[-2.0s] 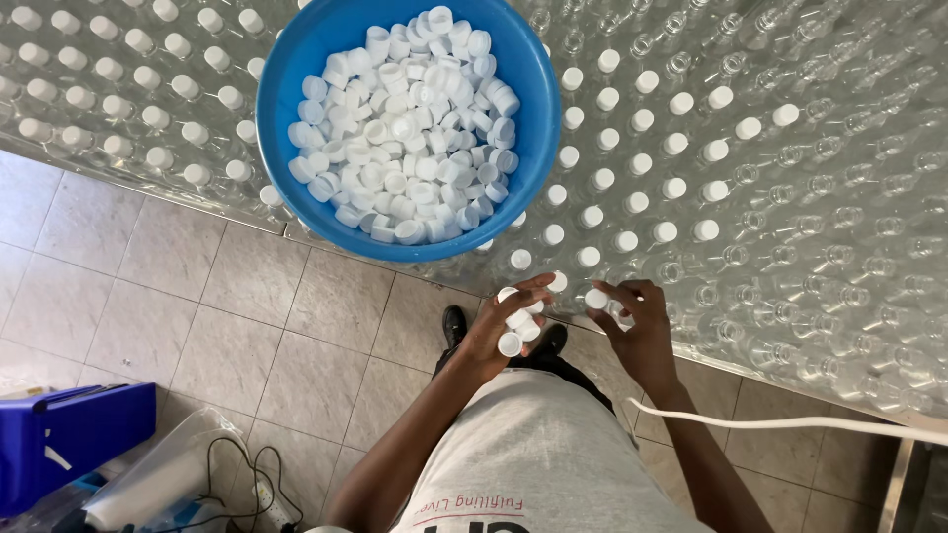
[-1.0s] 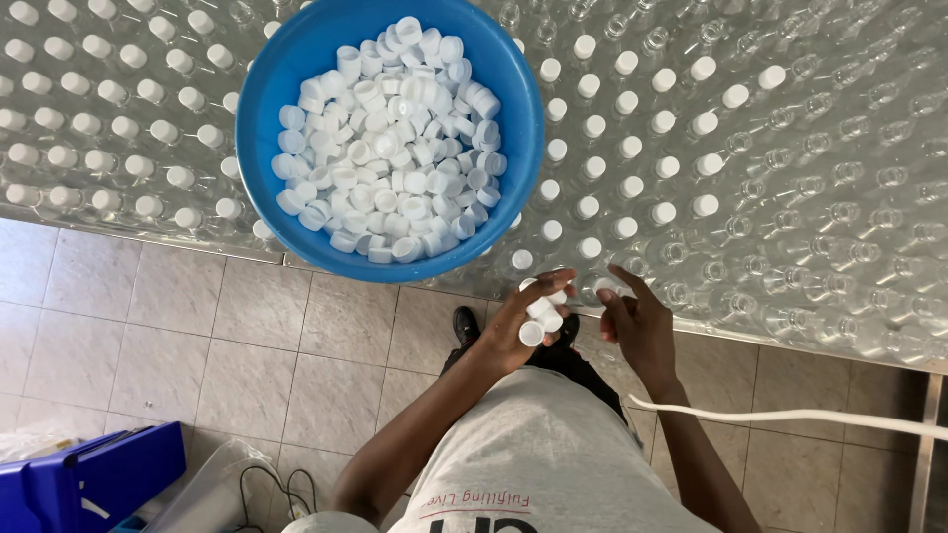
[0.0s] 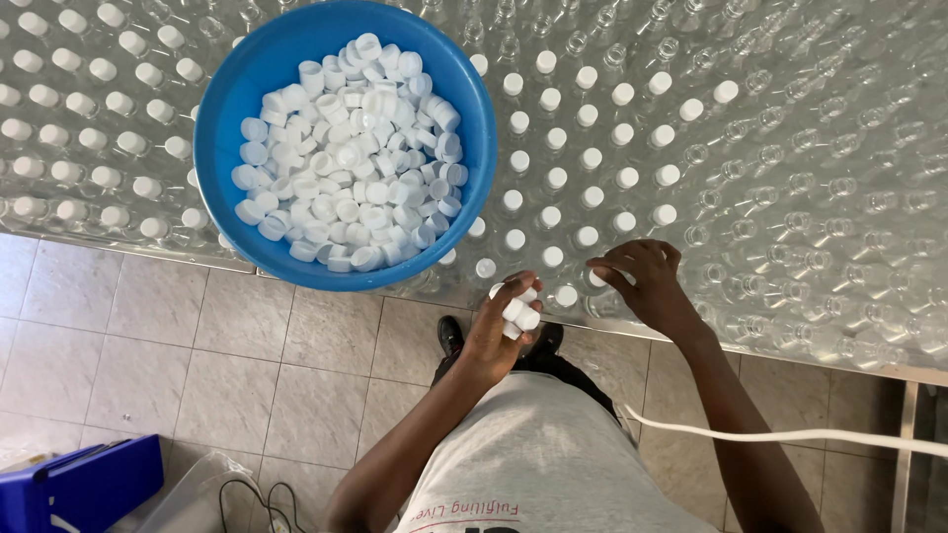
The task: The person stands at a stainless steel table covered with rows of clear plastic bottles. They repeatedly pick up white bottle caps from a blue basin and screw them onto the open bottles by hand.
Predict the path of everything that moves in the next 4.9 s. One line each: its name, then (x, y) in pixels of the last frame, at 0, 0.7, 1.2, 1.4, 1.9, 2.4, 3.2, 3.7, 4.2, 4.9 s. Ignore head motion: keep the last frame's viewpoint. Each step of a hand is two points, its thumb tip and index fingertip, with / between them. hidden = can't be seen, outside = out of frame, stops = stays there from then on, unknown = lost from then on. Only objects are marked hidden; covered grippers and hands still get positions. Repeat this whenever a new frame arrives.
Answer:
handful of white bottle caps: (517, 311) (539, 320) (558, 319) (565, 323) (565, 322) (589, 332) (587, 367) (570, 383) (600, 360) (608, 355)
white bottle cap: hidden hidden (582, 319) (589, 320) (643, 262) stops
white bottle cap: hidden hidden hidden hidden hidden hidden hidden hidden (695, 297) (636, 292)
left hand: (528, 279)/(536, 276) (553, 289)/(563, 284) (574, 284)/(578, 288) (579, 289)/(584, 296) (588, 297)/(584, 294) (601, 299)/(593, 301) (597, 383)/(579, 320) (573, 336)/(590, 356) (606, 322)/(608, 326) (617, 323)/(615, 316)
right hand: (597, 273)/(591, 264) (592, 274)/(590, 268) (585, 345)/(581, 320) (591, 332)/(584, 317) (623, 257)/(634, 247) (630, 255)/(623, 253) (593, 396)/(579, 353) (573, 402)/(572, 394) (698, 308)/(683, 285) (634, 299)/(628, 283)

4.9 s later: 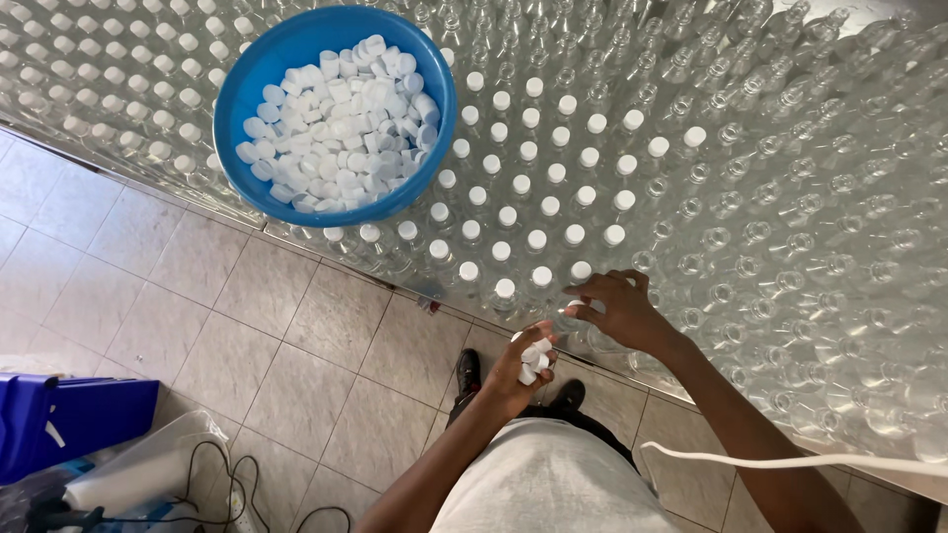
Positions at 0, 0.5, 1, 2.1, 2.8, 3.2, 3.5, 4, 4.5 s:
handful of white bottle caps: (533, 358) (541, 354) (559, 375) (549, 349) (578, 365) (584, 371) (581, 369) (594, 364) (587, 362)
white bottle cap: hidden hidden (576, 350) (612, 297) stops
white bottle cap: hidden hidden hidden hidden (591, 326) (640, 335) stops
left hand: (544, 327)/(551, 325) (553, 313)/(566, 325) (572, 325)/(580, 359) (555, 306)/(570, 333) (582, 299)/(608, 358) (607, 327)/(618, 364) (603, 332)/(616, 357) (613, 330)/(628, 348) (602, 309)/(622, 340)
right hand: (567, 310)/(569, 297) (569, 309)/(570, 295) (568, 358)/(556, 338) (610, 292)/(606, 288) (595, 328)/(586, 311) (630, 344)/(634, 320) (622, 339)/(632, 321) (636, 326)/(627, 315) (603, 351)/(607, 330)

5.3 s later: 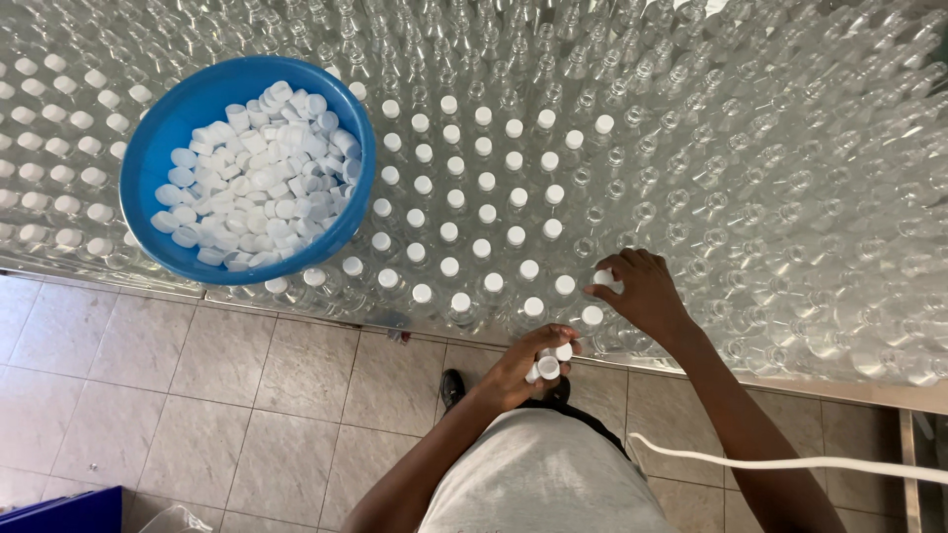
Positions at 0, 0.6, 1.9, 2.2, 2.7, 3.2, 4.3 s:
handful of white bottle caps: (548, 364) (551, 360) (537, 335) (536, 338) (537, 335) (540, 332) (501, 341)
white bottle cap: hidden hidden (576, 265) (587, 242) stops
left hand: (567, 335)/(574, 335) (567, 330)/(577, 333) (540, 306)/(561, 313) (547, 304)/(563, 310) (548, 302)/(564, 308) (550, 300)/(562, 288) (498, 299)/(519, 310)
right hand: (591, 287)/(601, 271) (591, 279)/(593, 269) (573, 279)/(574, 258) (580, 251)/(582, 233) (581, 244)/(576, 237) (570, 288)/(563, 265) (589, 213)/(591, 207)

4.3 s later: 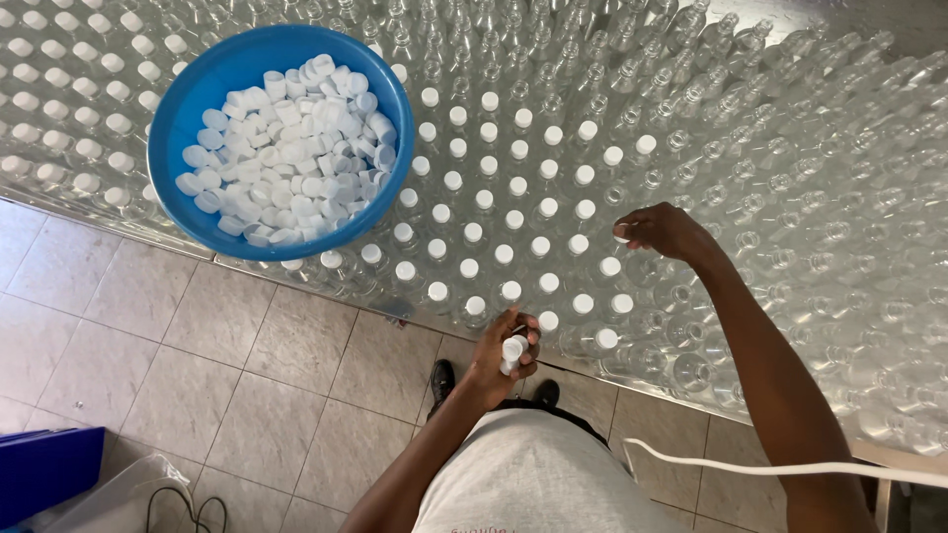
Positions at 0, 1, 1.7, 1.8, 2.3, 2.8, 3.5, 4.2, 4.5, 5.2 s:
handful of white bottle caps: (512, 352) (577, 341) (496, 338) (478, 328) (506, 310) (583, 320) hidden hidden hidden hidden
white bottle cap: hidden (590, 332) (615, 192) stops
white bottle cap: hidden hidden hidden hidden hidden (606, 280) (649, 172) stops
white bottle cap: hidden hidden hidden hidden hidden hidden (529, 312) (582, 276) (604, 279) (653, 207)
left hand: (515, 309)/(535, 324) (574, 289)/(591, 305) (499, 296)/(506, 309) (482, 285)/(488, 302) (521, 286)/(530, 270) (621, 276)/(584, 235) (532, 304)/(535, 280) (586, 270)/(584, 235) (605, 268)/(595, 240) (470, 272)/(478, 248)
right hand: (617, 233)/(619, 226) (590, 343)/(582, 327) (612, 183)/(617, 198) (610, 187)/(611, 196) (613, 188)/(610, 192) (608, 295)/(597, 275) (649, 163)/(639, 168) (638, 177)/(641, 148) (601, 295)/(599, 262) (639, 218)/(648, 204)

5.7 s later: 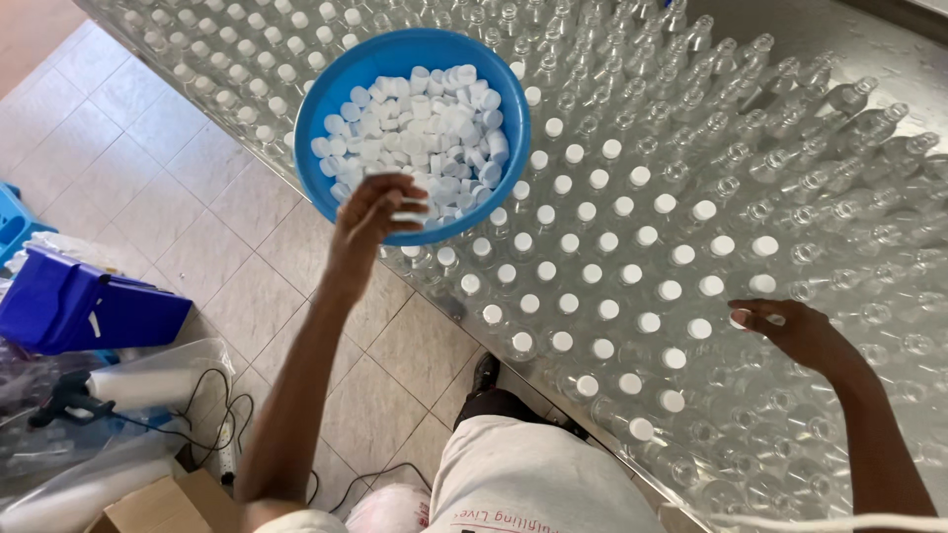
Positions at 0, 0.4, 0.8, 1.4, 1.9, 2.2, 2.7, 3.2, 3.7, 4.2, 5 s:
handful of white bottle caps: hidden hidden hidden (407, 116) (373, 111) (419, 136) (423, 155) (449, 184) (569, 335) (606, 342) (645, 385)
white bottle cap: hidden hidden hidden hidden hidden hidden (435, 162) (809, 320) (817, 287) (799, 291) (815, 293)
left hand: (400, 198)/(412, 186) (398, 157)/(378, 108) (447, 164)/(425, 114) (431, 126)/(413, 100) (355, 69)/(372, 79) (390, 98)/(418, 108) (424, 127)/(436, 122) (427, 146)/(459, 154) (567, 291)/(586, 309) (610, 300)/(621, 319) (672, 345)/(687, 374)
right hand: (736, 312)/(728, 306) (738, 316)/(725, 314) (739, 316)/(730, 310) (747, 330)/(752, 315) (757, 342)/(763, 323) (519, 220)/(519, 176) (416, 175)/(422, 130) (787, 319)/(816, 304) (802, 280)/(810, 279) (800, 283)/(795, 283) (680, 407)/(682, 368)

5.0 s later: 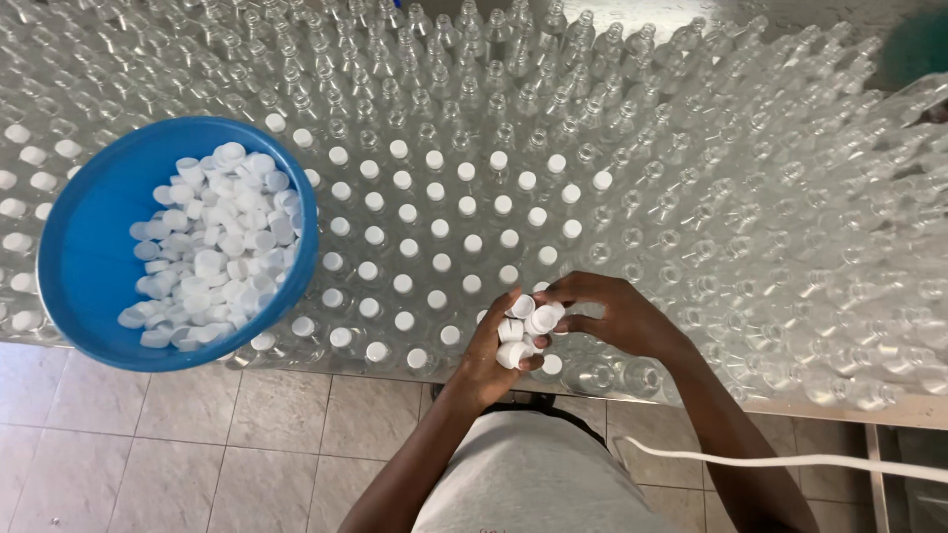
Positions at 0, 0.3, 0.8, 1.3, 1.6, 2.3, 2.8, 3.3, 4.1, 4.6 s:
handful of white bottle caps: (521, 329) (520, 330) (463, 320) (439, 340) (464, 331) (532, 357) (519, 351) (502, 345) (518, 342) (541, 370)
white bottle cap: (550, 314) (595, 260) (606, 215) stops
white bottle cap: hidden hidden hidden hidden hidden (535, 320) (594, 255) stops
left hand: (519, 283)/(546, 299) (515, 288)/(539, 302) (445, 287)/(467, 288) (417, 307)/(440, 306) (443, 294)/(467, 297) (523, 305)/(552, 317) (511, 302)/(538, 315) (492, 299)/(518, 309) (494, 292)/(540, 309) (531, 309)/(570, 343)
right hand: (552, 330)/(537, 297) (588, 276)/(586, 250) (593, 226)/(594, 206) (596, 212)/(596, 208) (593, 215)/(590, 210) (533, 324)/(524, 303) (591, 267)/(588, 244) (599, 263)/(597, 239) (599, 254)/(587, 241) (552, 333)/(534, 321)

